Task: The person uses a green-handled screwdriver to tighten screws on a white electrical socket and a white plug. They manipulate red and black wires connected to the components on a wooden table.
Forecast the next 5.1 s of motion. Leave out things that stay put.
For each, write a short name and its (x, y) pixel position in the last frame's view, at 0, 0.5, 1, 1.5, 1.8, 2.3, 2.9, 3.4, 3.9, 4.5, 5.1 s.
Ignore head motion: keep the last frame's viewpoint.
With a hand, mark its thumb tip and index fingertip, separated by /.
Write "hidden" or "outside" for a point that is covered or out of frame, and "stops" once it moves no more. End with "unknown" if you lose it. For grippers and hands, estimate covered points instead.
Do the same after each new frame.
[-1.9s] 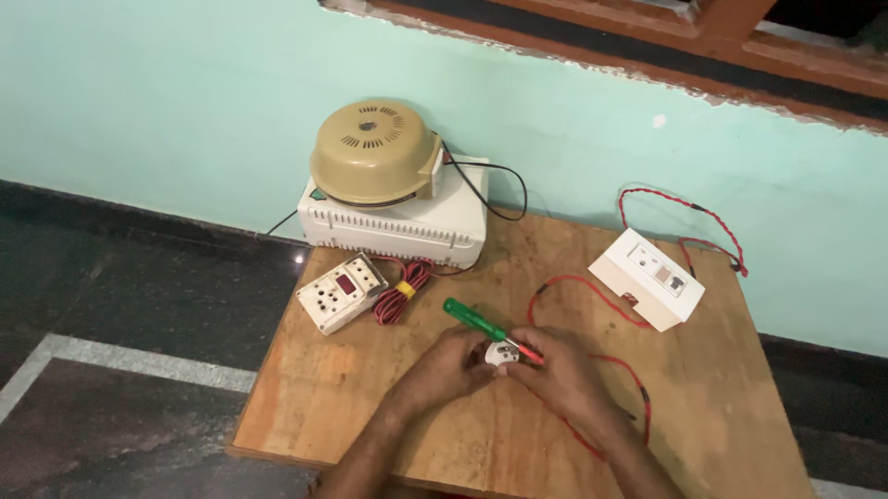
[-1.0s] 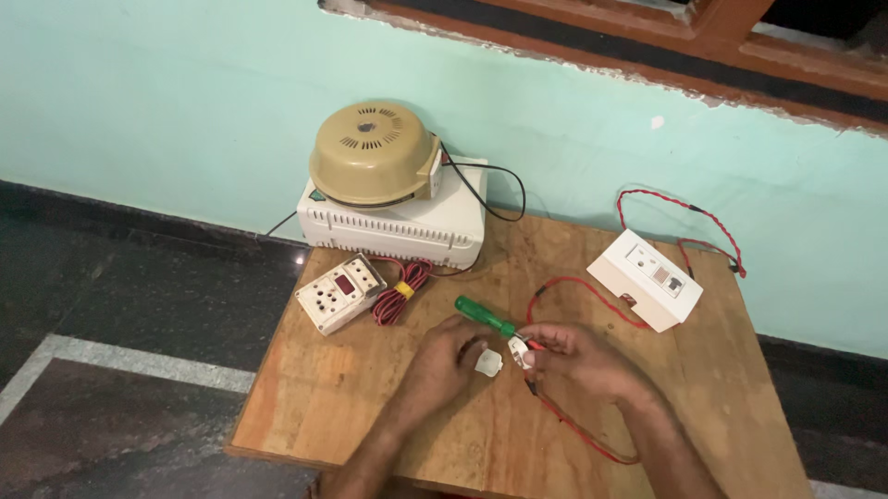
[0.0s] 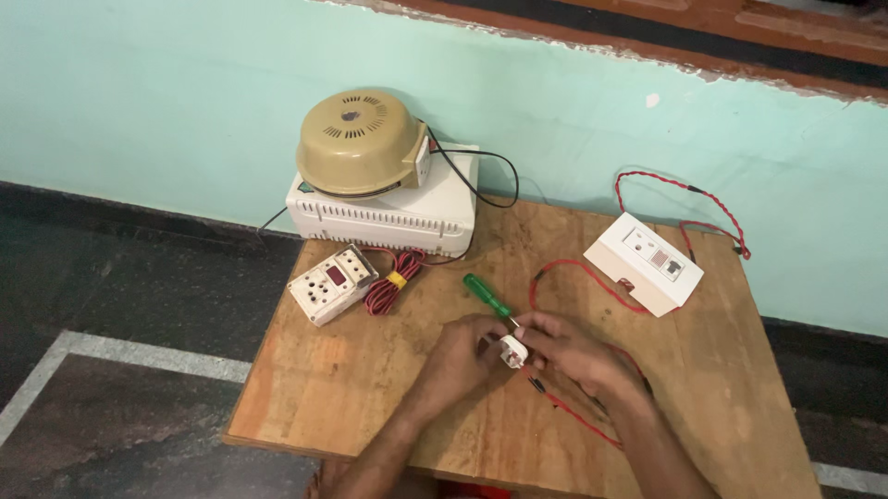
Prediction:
green-handled screwdriver: (505, 313) (516, 309) (574, 262) (811, 254) (688, 214) (628, 226) (654, 214) (646, 213) (645, 216) (632, 220) (596, 204)
white plug body: (513, 351) (518, 340) (541, 294) (513, 265) (513, 265) (506, 271) (510, 274) (509, 273) (509, 273) (507, 271) (506, 284)
red twisted wire: (583, 420) (588, 395) (602, 383) (558, 338) (550, 330) (550, 335) (553, 339) (551, 338) (550, 337) (550, 331) (551, 342)
left hand: (506, 347)/(507, 336) (512, 326)/(521, 331) (524, 286)/(544, 286) (495, 246)/(524, 256) (496, 242)/(521, 254) (493, 239)/(517, 262) (497, 244)/(518, 264) (494, 244)/(519, 262) (494, 243)/(517, 262) (493, 244)/(513, 259) (495, 254)/(513, 273)
right hand: (516, 332)/(507, 338) (522, 340)/(516, 330) (578, 300)/(576, 287) outside outside/(770, 189) (808, 150)/(711, 205) (846, 146)/(751, 183) (851, 145)/(737, 194) (840, 152)/(738, 193) (809, 177)/(729, 195) (724, 120)/(673, 150)

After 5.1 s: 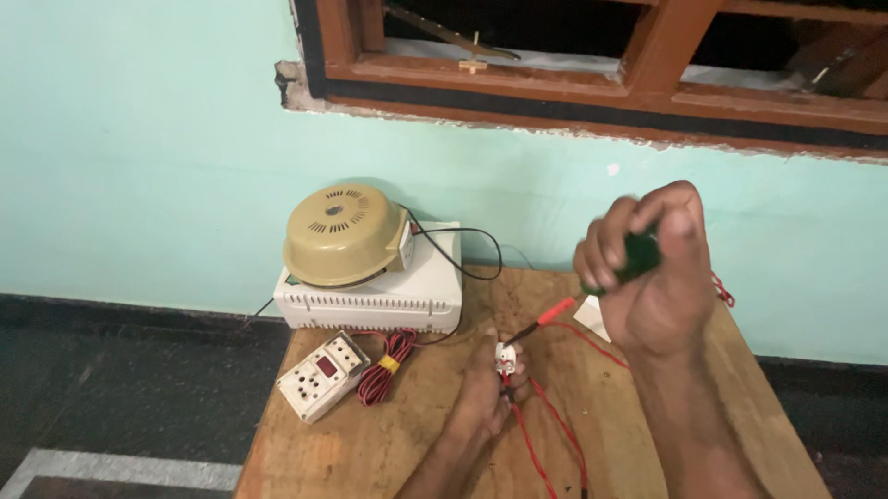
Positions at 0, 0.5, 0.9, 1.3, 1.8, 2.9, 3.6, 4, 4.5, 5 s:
green-handled screwdriver: (580, 294) (557, 257) (549, 264) (557, 260) (557, 261) (543, 264) (551, 265) (542, 266) (538, 261) (542, 268)
right hand: (684, 215)/(644, 239) (596, 213)/(589, 178) (586, 226)/(576, 183) (588, 220)/(582, 180) (595, 219)/(585, 180) (585, 221)/(587, 204) (586, 223)/(604, 202) (571, 231)/(585, 207) stops

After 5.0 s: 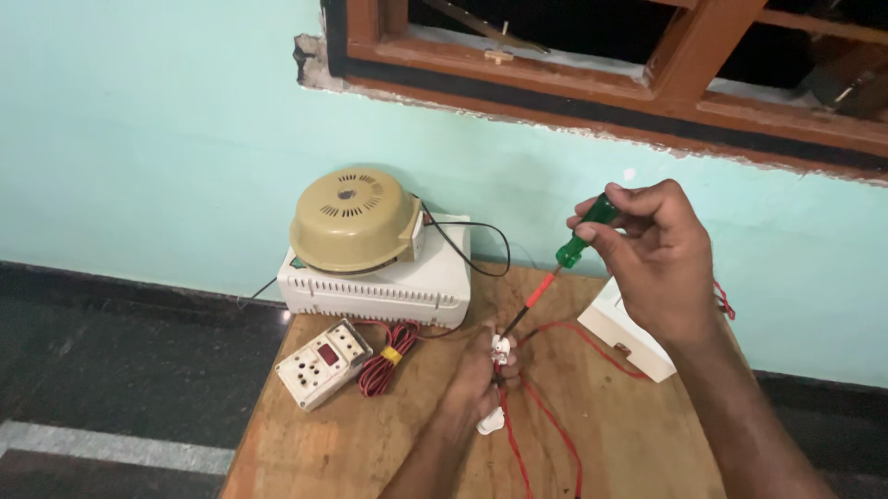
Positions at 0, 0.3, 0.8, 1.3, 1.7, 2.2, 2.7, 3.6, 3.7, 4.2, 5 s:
green-handled screwdriver: (562, 265) (570, 263) (606, 280) (621, 280) (612, 251) (637, 257) (631, 263) (624, 261) (619, 261) (597, 266) (593, 257)
white plug body: (499, 348) (498, 347) (497, 327) (514, 321) (507, 323) (509, 326) (509, 326) (511, 324) (510, 324) (506, 331) (502, 328)
red twisted wire: (551, 416) (551, 414) (537, 394) (547, 389) stops
left hand: (489, 316)/(510, 337) (487, 318)/(505, 340) (481, 311)/(505, 325) (500, 297)/(522, 316) (494, 299)/(516, 317) (497, 300)/(520, 320) (498, 299)/(518, 319) (499, 299)/(520, 318) (497, 299)/(518, 318) (494, 304)/(513, 322) (489, 304)/(508, 322)
right hand: (591, 223)/(616, 199) (604, 229)/(634, 213) (648, 280)/(661, 265) (659, 277)/(687, 218) (642, 234)/(710, 168) (675, 236)/(727, 179) (737, 204)/(705, 194) (714, 206)/(686, 192) (713, 209)/(678, 195) (693, 207)/(656, 201) (580, 237)/(594, 210)

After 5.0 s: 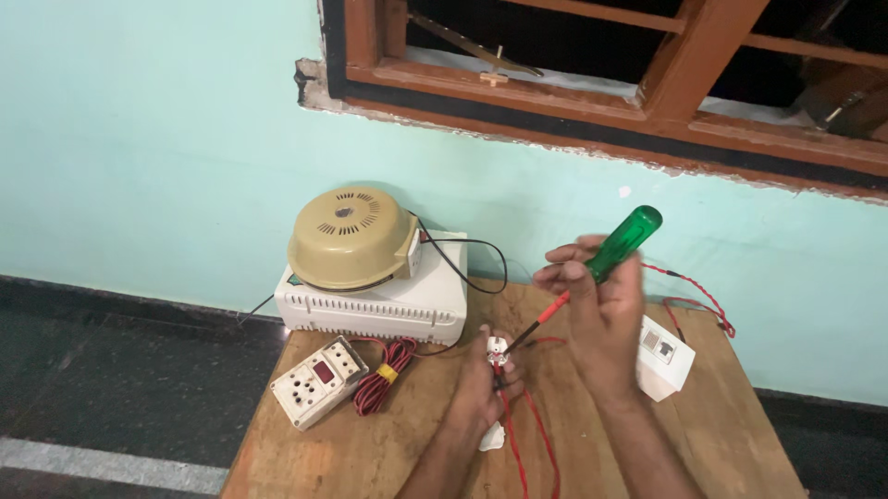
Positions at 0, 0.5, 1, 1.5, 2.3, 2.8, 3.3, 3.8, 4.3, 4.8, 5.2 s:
green-handled screwdriver: (583, 281) (570, 268) (575, 265) (567, 266) (578, 275) (586, 278) (570, 282) (572, 291) (558, 285) (580, 293) (594, 282)
right hand: (569, 262)/(583, 234) (557, 283)/(554, 271) (554, 287)/(555, 276) (553, 288)/(549, 272) (555, 294)/(651, 218) (570, 265)/(647, 203) (620, 243)/(628, 223) (605, 259)/(630, 242) (586, 257)/(621, 233) (604, 262)/(653, 240) (627, 258)/(686, 225)

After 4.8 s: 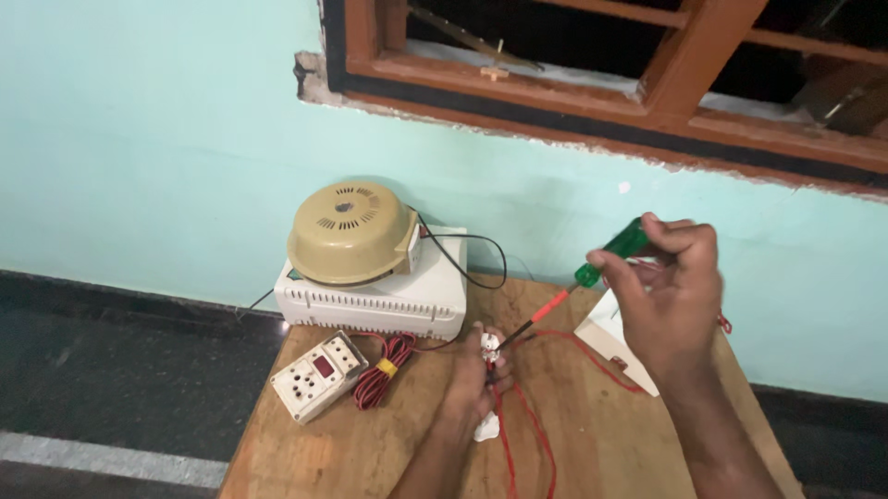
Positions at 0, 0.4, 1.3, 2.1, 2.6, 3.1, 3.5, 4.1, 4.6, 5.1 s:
green-handled screwdriver: (579, 284) (593, 273) (572, 276) (561, 279) (531, 272) (554, 269) (557, 263) (559, 267) stops
right hand: (603, 253)/(651, 232) (626, 248)/(685, 216) (605, 251)/(647, 214) (593, 254)/(628, 211) (550, 248)/(574, 212) (584, 225)/(610, 187) (602, 233)/(611, 187) (623, 226)/(615, 188) (595, 224)/(616, 208) (589, 227)/(617, 208)

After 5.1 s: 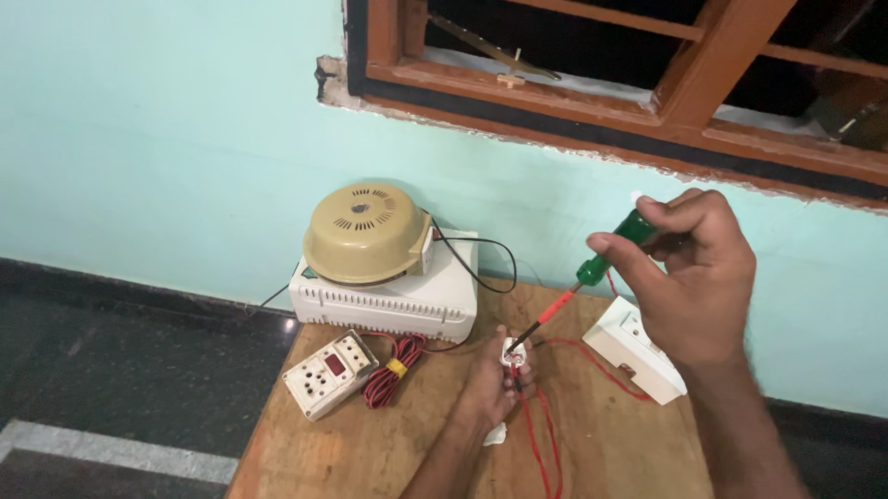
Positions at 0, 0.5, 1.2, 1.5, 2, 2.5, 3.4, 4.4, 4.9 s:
green-handled screwdriver: (583, 281) (583, 281) (578, 282) (574, 284) (576, 283) (717, 264) (604, 319) (627, 328) (607, 333)
white plug body: (513, 352) (513, 353) (510, 354) (510, 355) (510, 356) (509, 336) (511, 383) (499, 372) (499, 375)
red twisted wire: (548, 419) (547, 420) (545, 419) (545, 423) (550, 430) (560, 426) (586, 418) (570, 423) (569, 428)
left hand: (500, 328)/(519, 353) (500, 330)/(522, 352) (497, 329)/(518, 348) (498, 328)/(516, 352) (499, 330)/(519, 353) (496, 321)/(519, 322) (505, 360)/(520, 375) (490, 346)/(509, 366) (491, 349)/(509, 368)
right hand: (609, 238)/(637, 220) (608, 248)/(646, 219) (616, 253)/(644, 225) (606, 258)/(636, 227) (602, 252)/(637, 227) (774, 232)/(841, 184) (598, 335)/(601, 328) (769, 308)/(688, 304) (731, 306)/(667, 303)

